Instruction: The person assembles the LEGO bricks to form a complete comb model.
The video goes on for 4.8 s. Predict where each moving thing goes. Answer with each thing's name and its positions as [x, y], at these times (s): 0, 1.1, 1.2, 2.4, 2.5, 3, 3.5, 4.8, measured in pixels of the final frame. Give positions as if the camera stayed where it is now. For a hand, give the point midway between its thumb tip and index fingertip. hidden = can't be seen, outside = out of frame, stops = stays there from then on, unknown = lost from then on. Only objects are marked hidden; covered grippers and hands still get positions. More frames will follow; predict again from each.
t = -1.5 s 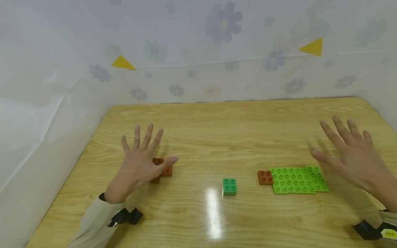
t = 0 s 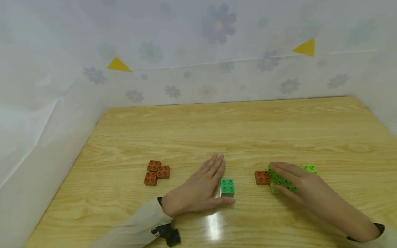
brown 2x2 brick: [262, 178] [254, 173] [250, 172] [230, 178] stops
right hand: [273, 176] [257, 174] [254, 173] [232, 178] [232, 178] [232, 179] [230, 178] [316, 174]

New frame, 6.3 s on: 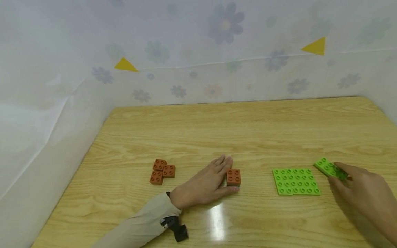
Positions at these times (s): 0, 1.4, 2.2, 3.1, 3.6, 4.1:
lime green 2x4 plate: [331, 169] [296, 163] [248, 174] [241, 174] stops
right hand: [336, 173] [300, 168] [254, 176] [245, 178] stops

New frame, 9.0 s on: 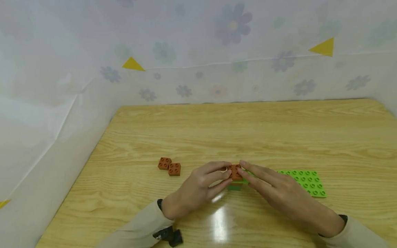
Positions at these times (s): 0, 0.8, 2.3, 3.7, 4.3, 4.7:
lime green 2x4 plate: [284, 173] [284, 173] hidden [277, 181] [278, 171] [276, 166]
left hand: [234, 180] [236, 179] [237, 168] stops
right hand: [250, 180] [248, 180] [248, 180] [274, 183] [280, 172] [279, 167]

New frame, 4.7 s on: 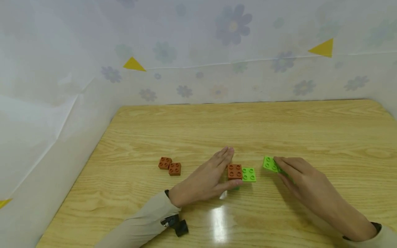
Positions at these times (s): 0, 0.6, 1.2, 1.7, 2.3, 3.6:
lime green 2x4 plate: [276, 165] [263, 164] [245, 170] stops
right hand: [279, 167] [266, 167] [249, 173] [246, 173] stops

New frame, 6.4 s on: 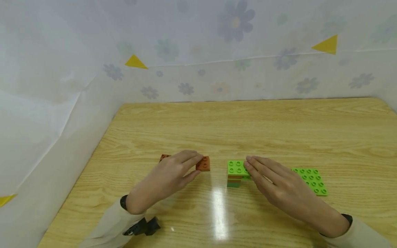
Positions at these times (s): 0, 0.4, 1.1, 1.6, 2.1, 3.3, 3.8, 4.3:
brown 2x2 brick: [203, 163] [212, 164] [231, 167] stops
left hand: [204, 166] [213, 167] [232, 168] [235, 169] [235, 167] [237, 166] [239, 159] [239, 160]
right hand: [250, 173] [251, 173] [251, 173] [250, 172] [248, 171] [243, 173] stops

